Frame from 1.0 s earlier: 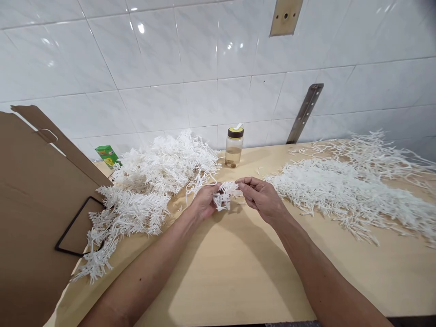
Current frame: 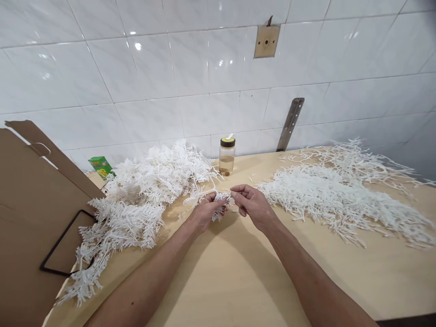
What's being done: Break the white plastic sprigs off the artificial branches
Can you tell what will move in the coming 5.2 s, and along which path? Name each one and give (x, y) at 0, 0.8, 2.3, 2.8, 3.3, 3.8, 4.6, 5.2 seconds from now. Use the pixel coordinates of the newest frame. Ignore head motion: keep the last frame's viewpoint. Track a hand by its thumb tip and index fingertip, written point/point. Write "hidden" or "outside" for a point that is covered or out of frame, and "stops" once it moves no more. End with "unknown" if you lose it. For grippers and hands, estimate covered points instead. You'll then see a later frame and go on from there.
right hand: (231, 193)/(232, 193) (230, 193)/(231, 199) (248, 195)/(245, 196) (230, 201)/(226, 199) (229, 201)/(232, 205) (246, 194)/(245, 197) (231, 200)/(232, 205) unknown

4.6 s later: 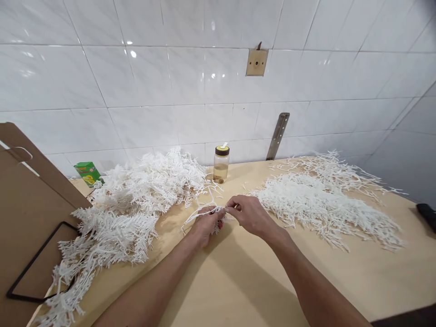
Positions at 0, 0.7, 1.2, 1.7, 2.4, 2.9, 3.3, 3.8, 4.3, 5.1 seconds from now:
left hand: (229, 210)/(221, 216) (232, 213)/(223, 217) (235, 220)/(226, 222) (236, 223)/(227, 220) (227, 214)/(224, 214) (229, 214)/(223, 216) (228, 212)/(222, 215) stops

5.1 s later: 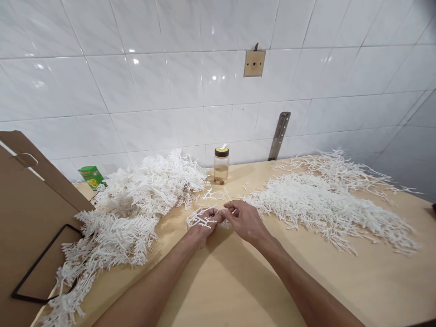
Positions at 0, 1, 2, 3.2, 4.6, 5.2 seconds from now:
left hand: (229, 212)/(218, 220) (222, 206)/(216, 212) (230, 212)/(227, 214) (232, 215)/(225, 224) (224, 210)/(220, 219) (227, 215)/(224, 222)
right hand: (226, 211)/(225, 209) (257, 198)/(256, 198) (232, 210)/(227, 210) (248, 204)/(246, 206) (233, 208)/(233, 215) (234, 211)/(233, 215)

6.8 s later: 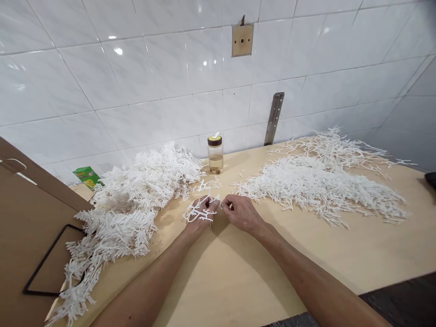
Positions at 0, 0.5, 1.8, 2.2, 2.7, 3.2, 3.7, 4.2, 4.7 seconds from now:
white plastic branch with sprigs: (202, 210) (203, 210) (202, 211) (203, 207) (202, 208) (203, 209) (204, 204) (210, 201) (205, 203)
left hand: (219, 201)/(214, 210) (219, 200)/(214, 210) (220, 200)/(214, 210) (219, 196)/(216, 206) (218, 197)/(217, 204) (219, 196)/(216, 207) (212, 189)/(217, 192) (209, 187)/(212, 194) (212, 192)/(210, 197)
right hand: (226, 206)/(226, 211) (247, 192)/(246, 197) (224, 206)/(222, 211) (240, 193)/(240, 196) (219, 201)/(222, 210) (242, 195)/(239, 200) (218, 205)/(219, 210) (225, 198)/(226, 204) (222, 199)/(223, 203)

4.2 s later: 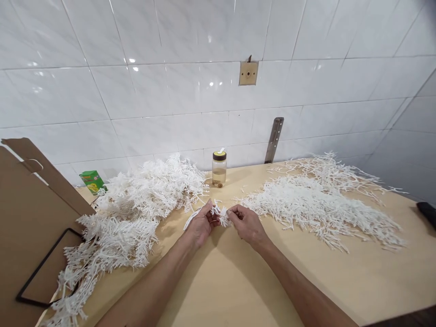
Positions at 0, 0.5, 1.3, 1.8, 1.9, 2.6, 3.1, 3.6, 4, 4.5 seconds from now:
white plastic branch with sprigs: (213, 214) (209, 216) (213, 219) (205, 218) (204, 222) (205, 224) (210, 215) (216, 215) stops
left hand: (213, 200)/(216, 207) (217, 206)/(214, 210) (223, 208)/(219, 214) (220, 207)/(214, 214) (221, 210)/(217, 216) (221, 210)/(217, 211) (227, 215)/(222, 215) (227, 215)/(226, 218) (228, 218)/(227, 217) (226, 215)/(221, 218)

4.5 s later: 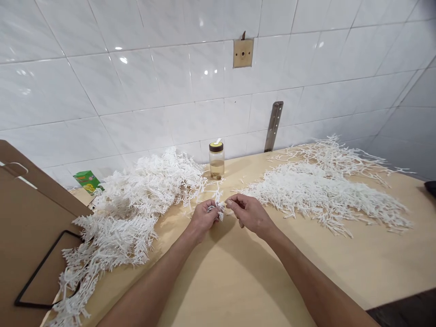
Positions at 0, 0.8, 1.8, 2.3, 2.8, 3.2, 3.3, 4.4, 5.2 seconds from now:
right hand: (229, 202)/(228, 208) (230, 205)/(231, 212) (226, 205)/(229, 213) (231, 208)/(231, 213) (233, 207)/(231, 211) (230, 208)/(229, 213) (231, 208)/(231, 213) (225, 208)/(226, 212) (245, 199)/(242, 202)

